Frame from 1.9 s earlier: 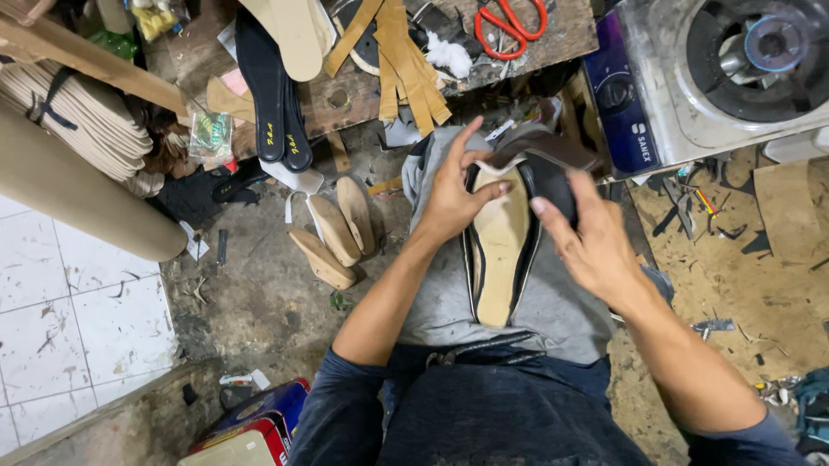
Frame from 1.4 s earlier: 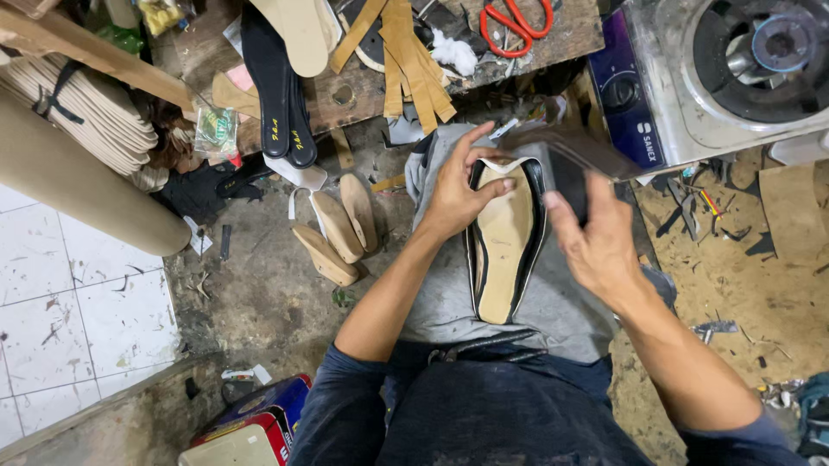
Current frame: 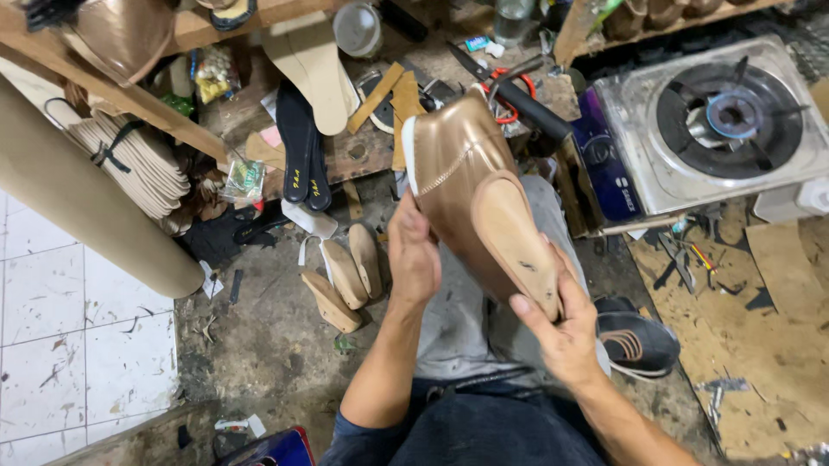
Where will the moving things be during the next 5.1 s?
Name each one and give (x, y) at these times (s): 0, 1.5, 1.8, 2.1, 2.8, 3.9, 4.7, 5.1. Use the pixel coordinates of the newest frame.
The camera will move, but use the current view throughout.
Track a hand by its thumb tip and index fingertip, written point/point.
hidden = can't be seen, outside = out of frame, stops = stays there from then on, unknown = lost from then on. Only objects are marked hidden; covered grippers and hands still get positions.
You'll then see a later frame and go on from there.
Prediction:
bronze shoe upper on a wooden last: (477, 201) (510, 337) (516, 349) (510, 346) (502, 326) (510, 344) (492, 213) (486, 215)
black metal pincers: hidden hidden hidden (449, 402) (449, 402) (449, 402) (472, 382) (561, 290)
left hand: (414, 203)/(431, 163) (470, 309)/(472, 300) (466, 310)/(471, 320) (467, 304)/(478, 305) (471, 299)/(481, 292) (467, 306)/(499, 300) (548, 223)/(536, 208) (527, 211)/(531, 174)
right hand: (515, 299)/(534, 246) (553, 300)/(557, 297) (567, 310)/(573, 310) (555, 299)/(556, 297) (545, 283)/(543, 276) (555, 307)/(546, 299) (477, 395)/(480, 369) (536, 294)/(544, 283)

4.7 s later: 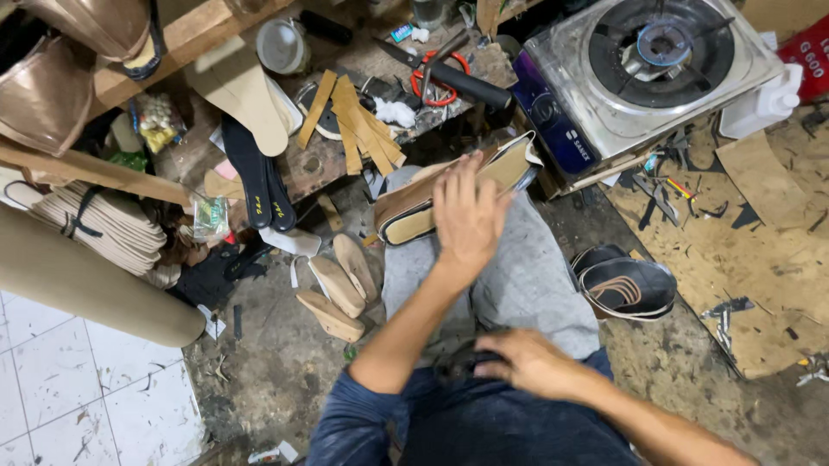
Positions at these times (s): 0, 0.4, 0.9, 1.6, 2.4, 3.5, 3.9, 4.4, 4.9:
bronze shoe upper on a wooden last: (453, 194) (447, 197) (441, 217) (448, 192) (450, 195) (443, 183) (458, 185) (462, 186) (460, 174)
black metal pincers: (471, 361) (535, 253) (526, 226) (510, 197) (549, 195) (508, 237) (474, 258) (474, 247) (441, 228)
left hand: (508, 191)/(493, 179) (485, 184)/(480, 147) (477, 213)/(485, 180) (486, 190)/(484, 147) (491, 196)/(490, 149) (409, 216)/(384, 198) (420, 237)/(409, 211) (424, 238)/(416, 212) (407, 217)/(399, 192)
right hand: (480, 372)/(480, 347) (515, 263)/(521, 250) (528, 252)/(539, 238) (505, 215)/(516, 198) (568, 198)/(552, 190) (492, 228)/(494, 232) (471, 268)/(466, 259) (469, 258)/(483, 245) (440, 240)/(450, 229)

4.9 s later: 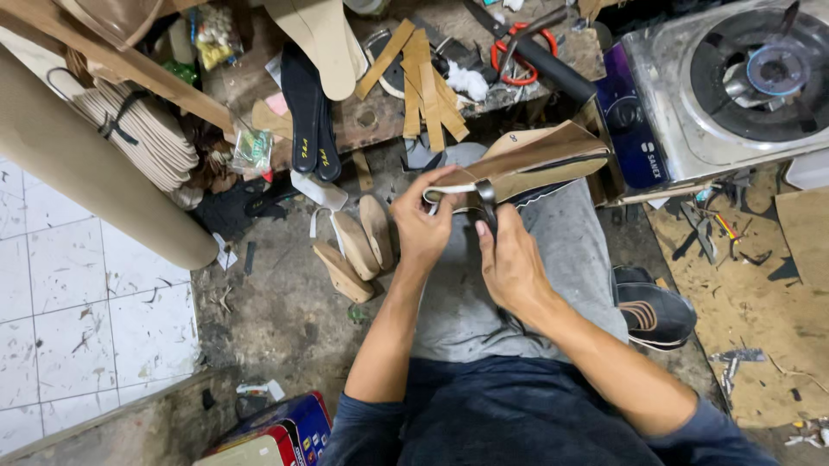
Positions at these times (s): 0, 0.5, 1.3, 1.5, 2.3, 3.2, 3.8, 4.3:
bronze shoe upper on a wooden last: (521, 163) (520, 159) (522, 166) (519, 160) (539, 212) (548, 179) outside outside
black metal pincers: (488, 215) (487, 214) (522, 234) (491, 209) (489, 340) stops
left hand: (453, 195)/(453, 167) (468, 180)/(469, 158) (471, 202)/(473, 154) (464, 194)/(470, 150) (441, 223)/(471, 202) (523, 226)/(519, 183) (481, 224)/(492, 207) (480, 225)/(491, 210)
right hand: (483, 226)/(495, 217) (482, 224)/(498, 219) (523, 238)/(521, 210) (491, 217)/(502, 209) (569, 205)/(564, 175) (536, 251)/(572, 219) outside outside

